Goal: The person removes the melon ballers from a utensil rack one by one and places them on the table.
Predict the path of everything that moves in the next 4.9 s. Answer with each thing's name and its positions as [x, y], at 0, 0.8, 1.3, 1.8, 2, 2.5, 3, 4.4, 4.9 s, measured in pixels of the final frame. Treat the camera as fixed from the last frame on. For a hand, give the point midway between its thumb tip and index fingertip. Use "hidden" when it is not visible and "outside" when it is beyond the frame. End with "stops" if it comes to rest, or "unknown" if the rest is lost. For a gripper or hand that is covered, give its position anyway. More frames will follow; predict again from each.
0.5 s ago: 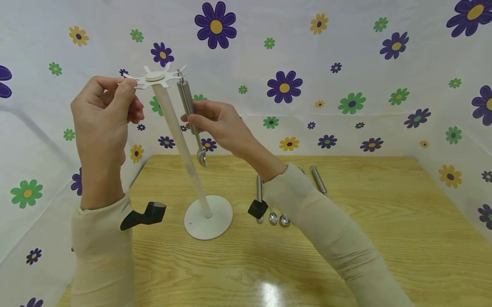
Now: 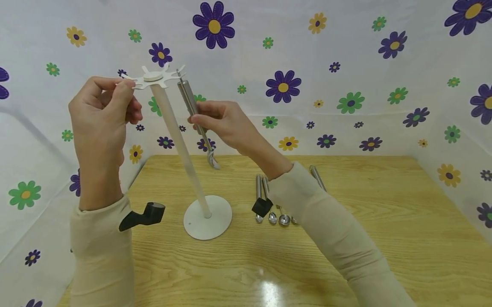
large stainless steel melon baller: [198, 123] [205, 116] [228, 133] [255, 154] [267, 159] [294, 169] [319, 176] [341, 184] [339, 185]
right hand: [195, 117] [202, 111] [224, 128] [252, 147] [262, 151] [288, 160] [311, 167] [334, 173] [331, 174]

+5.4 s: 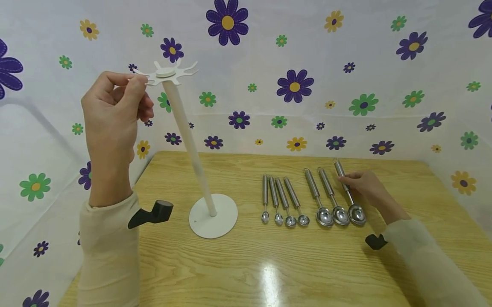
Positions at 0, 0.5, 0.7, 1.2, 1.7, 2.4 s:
right hand: [338, 179] [337, 180] [336, 181] [335, 182] [339, 178] [351, 171]

